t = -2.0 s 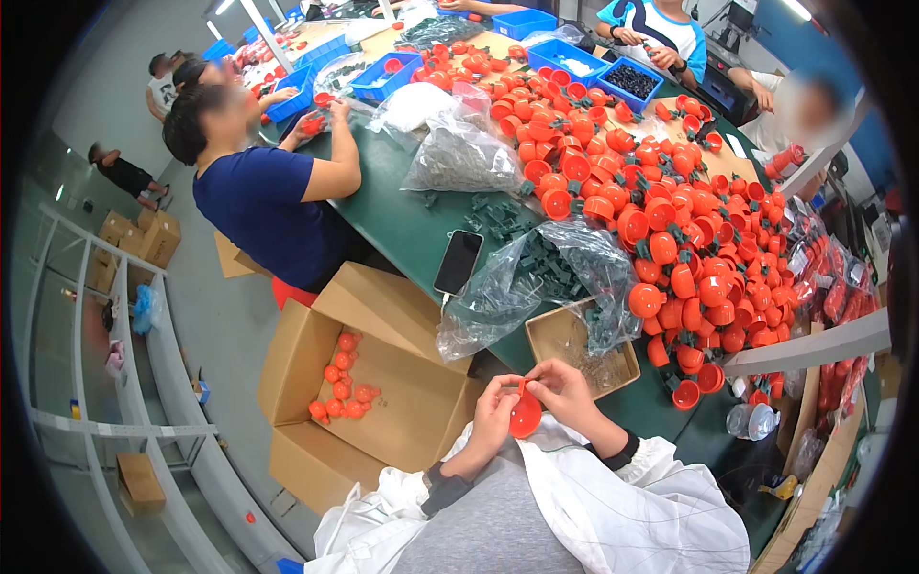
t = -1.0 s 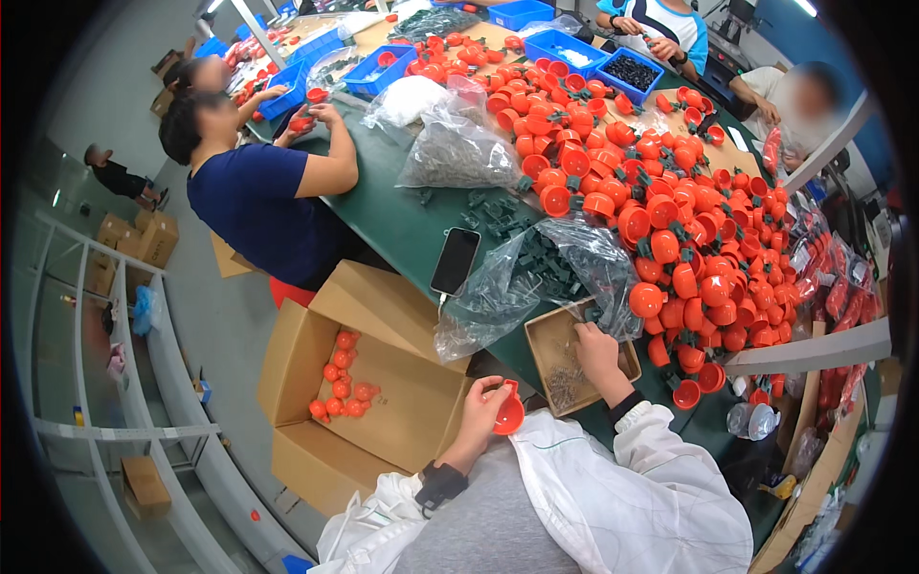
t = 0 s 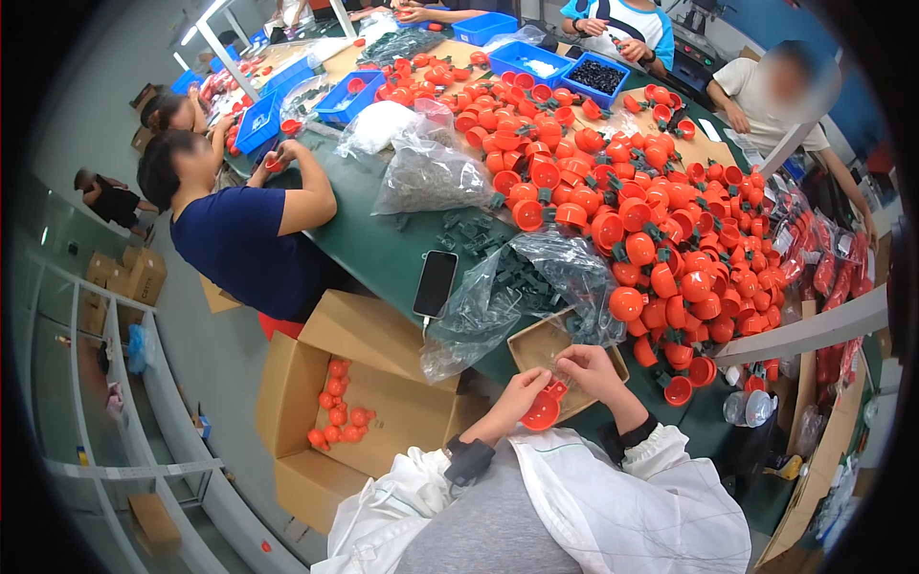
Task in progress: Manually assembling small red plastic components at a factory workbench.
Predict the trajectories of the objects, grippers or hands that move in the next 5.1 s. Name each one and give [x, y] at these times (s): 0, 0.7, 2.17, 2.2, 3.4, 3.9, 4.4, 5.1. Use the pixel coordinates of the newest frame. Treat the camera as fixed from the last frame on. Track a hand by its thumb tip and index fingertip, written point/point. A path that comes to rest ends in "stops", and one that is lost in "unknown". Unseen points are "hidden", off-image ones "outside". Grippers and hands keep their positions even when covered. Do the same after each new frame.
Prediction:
red plastic cup: [541, 410] [542, 405] [535, 412] [534, 413] [529, 399] [495, 395] [480, 405] [480, 416]
left hand: [549, 373]/[557, 380] [545, 367]/[559, 377] [540, 378]/[553, 387] [539, 378]/[552, 387] [520, 372]/[531, 369] [479, 372]/[489, 361] [458, 391]/[477, 376] [455, 393]/[487, 386]
right hand: [560, 365]/[556, 366] [563, 360]/[559, 359] [557, 380]/[553, 381] [557, 386]/[552, 387] [540, 377]/[540, 370] [527, 303]/[531, 295] [542, 309]/[530, 295] [536, 378]/[517, 355]

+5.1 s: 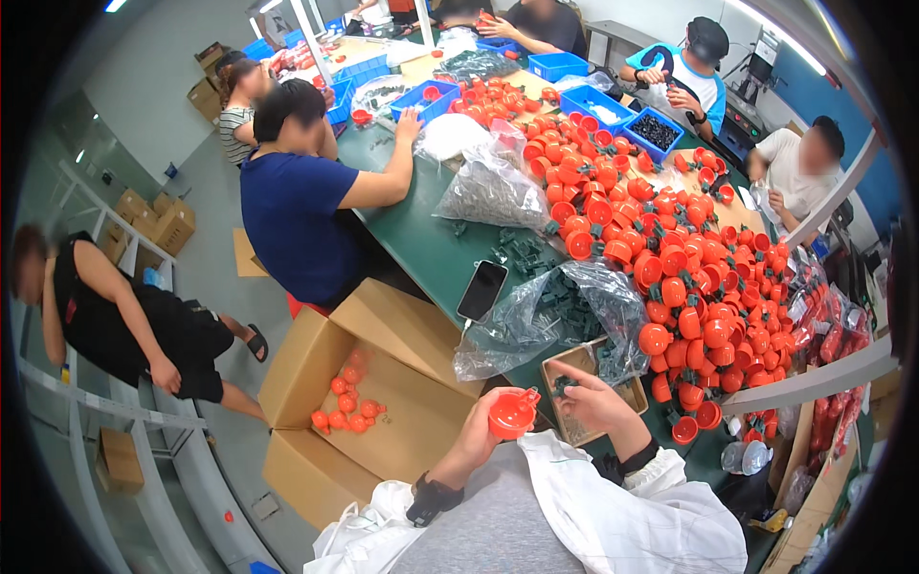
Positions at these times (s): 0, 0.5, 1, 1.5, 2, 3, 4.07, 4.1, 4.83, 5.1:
red plastic cup: [511, 416] [523, 424] [526, 425] [519, 423] [520, 400] [665, 264] hidden hidden hidden hidden
red plastic cup: [369, 409] [369, 409] [369, 409] [369, 409] [369, 409] [369, 409] [390, 397] [403, 398] [543, 429] [547, 428]
dark green plastic clip: [563, 385] [564, 390] [554, 400] [543, 410] [549, 394] hidden hidden hidden hidden hidden
left hand: [493, 390]/[523, 390] [508, 396]/[535, 403] [511, 396]/[536, 404] [504, 397]/[527, 403] [529, 394]/[524, 384] [390, 423]/[382, 416] [373, 395]/[385, 389] [382, 393]/[398, 385] [533, 402]/[545, 409] [536, 402]/[547, 409]
right hand: [568, 391]/[552, 367] [567, 407]/[558, 374] [566, 414]/[548, 388] [553, 420]/[528, 399] [544, 409]/[534, 391] [680, 302]/[695, 278] [579, 392]/[578, 390] [578, 393]/[578, 391] [562, 399]/[560, 398] [561, 399]/[558, 398]

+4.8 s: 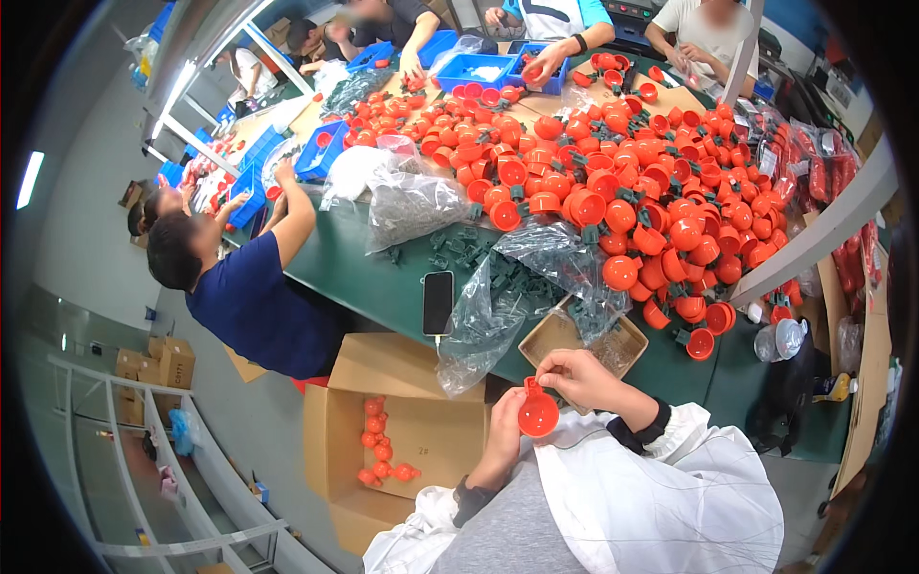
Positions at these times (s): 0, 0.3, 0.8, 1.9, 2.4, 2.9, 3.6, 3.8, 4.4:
red plastic cup: [537, 415] [539, 414] [539, 413] [522, 442] [507, 438] [510, 433] [533, 421] stops
left hand: [517, 393]/[534, 394] [520, 392]/[535, 393] [521, 393]/[535, 394] [508, 418]/[510, 414] [489, 410]/[489, 405] [495, 404]/[496, 397] [524, 391]/[527, 386] [518, 390]/[529, 388] [524, 389]/[537, 389]
right hand: [540, 380]/[539, 379] [539, 381]/[538, 380] [534, 380]/[535, 380] [537, 372]/[536, 366] [527, 303]/[519, 299] [535, 302]/[531, 287] [569, 338]/[570, 334] [569, 342]/[566, 337] [551, 338]/[551, 335]

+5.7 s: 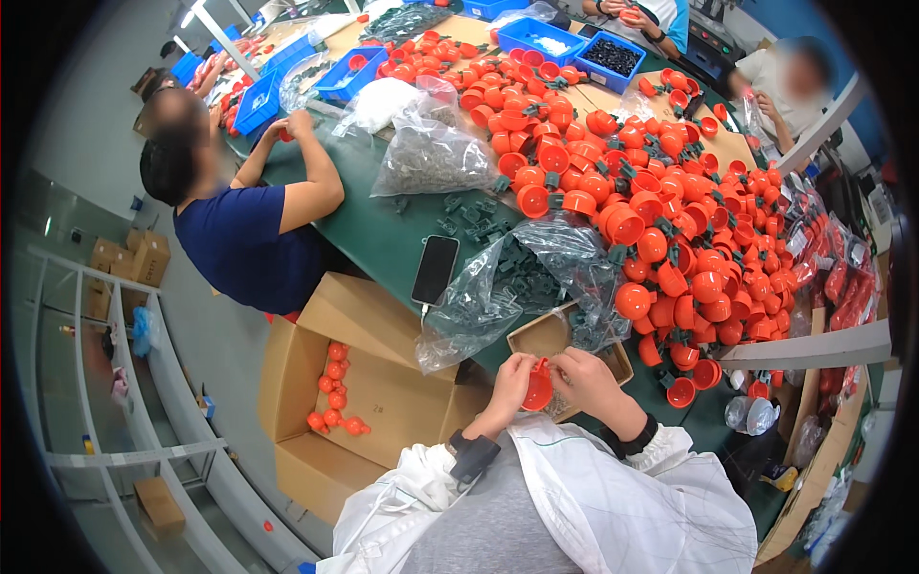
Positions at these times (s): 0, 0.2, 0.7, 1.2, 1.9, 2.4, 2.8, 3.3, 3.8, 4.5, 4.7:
red plastic cup: [536, 389] [535, 390] [515, 385] [484, 387] [467, 399] [482, 414] [484, 414] [485, 412] [485, 411] [458, 409] [536, 316]
dark green plastic clip: hidden hidden hidden [533, 292] [523, 334] [512, 376] [515, 374] [513, 374] [516, 393] [542, 326] [550, 302]
left hand: [528, 355]/[536, 362] [528, 359]/[537, 362] [505, 364]/[513, 353] [465, 372]/[477, 357] [436, 382]/[469, 372] [455, 394]/[488, 389] [459, 391]/[489, 387] [461, 390]/[491, 386] [467, 385]/[494, 387] [476, 403]/[472, 387] [416, 383]/[415, 378]
right hand: [556, 373]/[556, 367] [554, 372]/[554, 366] [534, 317]/[531, 298] [531, 293]/[525, 286] [540, 409]/[526, 393] [515, 388]/[498, 369] [515, 389]/[499, 370] [515, 389]/[497, 370] [509, 416]/[489, 398] [487, 409]/[473, 398] [565, 330]/[557, 318]

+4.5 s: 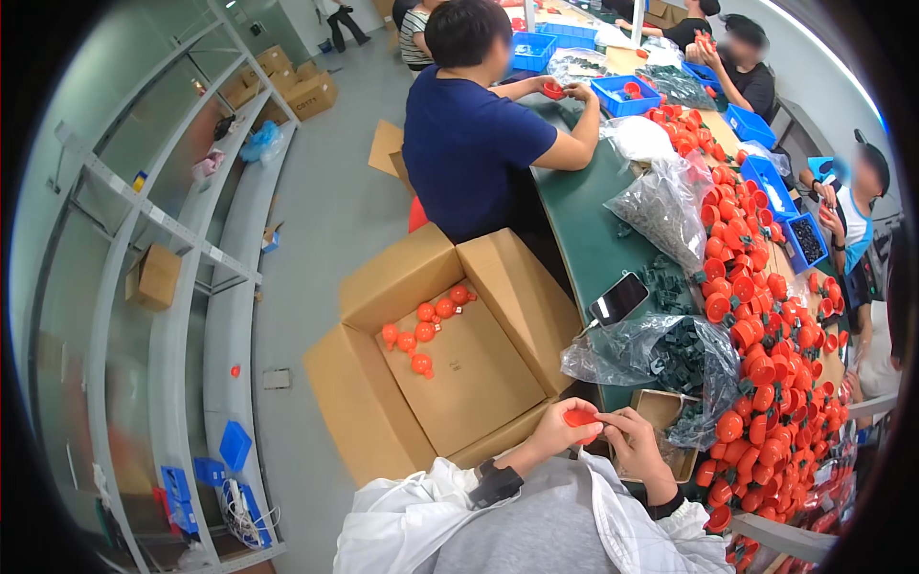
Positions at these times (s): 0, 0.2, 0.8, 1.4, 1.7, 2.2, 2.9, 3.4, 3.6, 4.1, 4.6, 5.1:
red plastic cup: [580, 420] [674, 391] [714, 339] stops
red plastic cup: [422, 364] [422, 364] [430, 369] [437, 373] [455, 373] [597, 411] [621, 440] [653, 453] [671, 459] [667, 468] [665, 466] [661, 464]
dark green plastic clip: [679, 401] [694, 388] [726, 357] stops
left hand: [598, 425]/[596, 410] [518, 373]/[519, 368] [415, 368]/[415, 359] [431, 380]/[424, 370] [446, 363]/[441, 359] [541, 380]/[560, 394] [586, 412]/[591, 422] [612, 423]/[615, 423] [618, 427]/[623, 421] [617, 435]/[623, 426] stops
right hand: [606, 435]/[603, 419] [684, 416]/[684, 404] [657, 448]/[659, 441] [667, 427]/[673, 423] [659, 448]/[662, 443] [626, 481]/[632, 478] [627, 469]/[636, 457] [659, 455]/[656, 450] [636, 444]/[633, 439] [632, 439]/[634, 435] stops

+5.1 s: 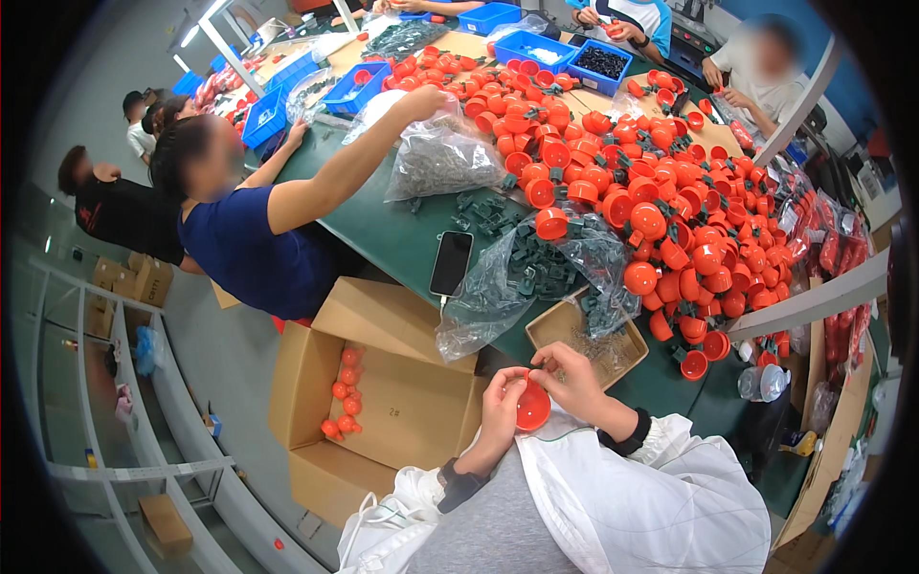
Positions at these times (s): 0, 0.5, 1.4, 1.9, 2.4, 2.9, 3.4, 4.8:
red plastic cup: [530, 408] [522, 414] [525, 401] [501, 394] [501, 397] [502, 398] [493, 407] hidden
dark green plastic clip: hidden hidden hidden hidden [517, 363] [518, 370] [525, 387] hidden
heap of red cups with green clips: [639, 187] [639, 187] [639, 187] [639, 187] [639, 187] [639, 187] [639, 187] [691, 210]
left hand: [523, 379]/[525, 371] [522, 382]/[522, 382] [509, 378]/[516, 367] [476, 380]/[496, 363] [471, 381]/[501, 374] [473, 382]/[501, 371] [475, 383]/[500, 384] [646, 254]/[634, 184]
right hand: [536, 371]/[536, 366] [539, 336]/[543, 329] [530, 376]/[528, 367] [532, 286]/[521, 268] [527, 373]/[512, 358] [526, 377]/[510, 362] [521, 400]/[504, 385] [647, 295]/[679, 255]

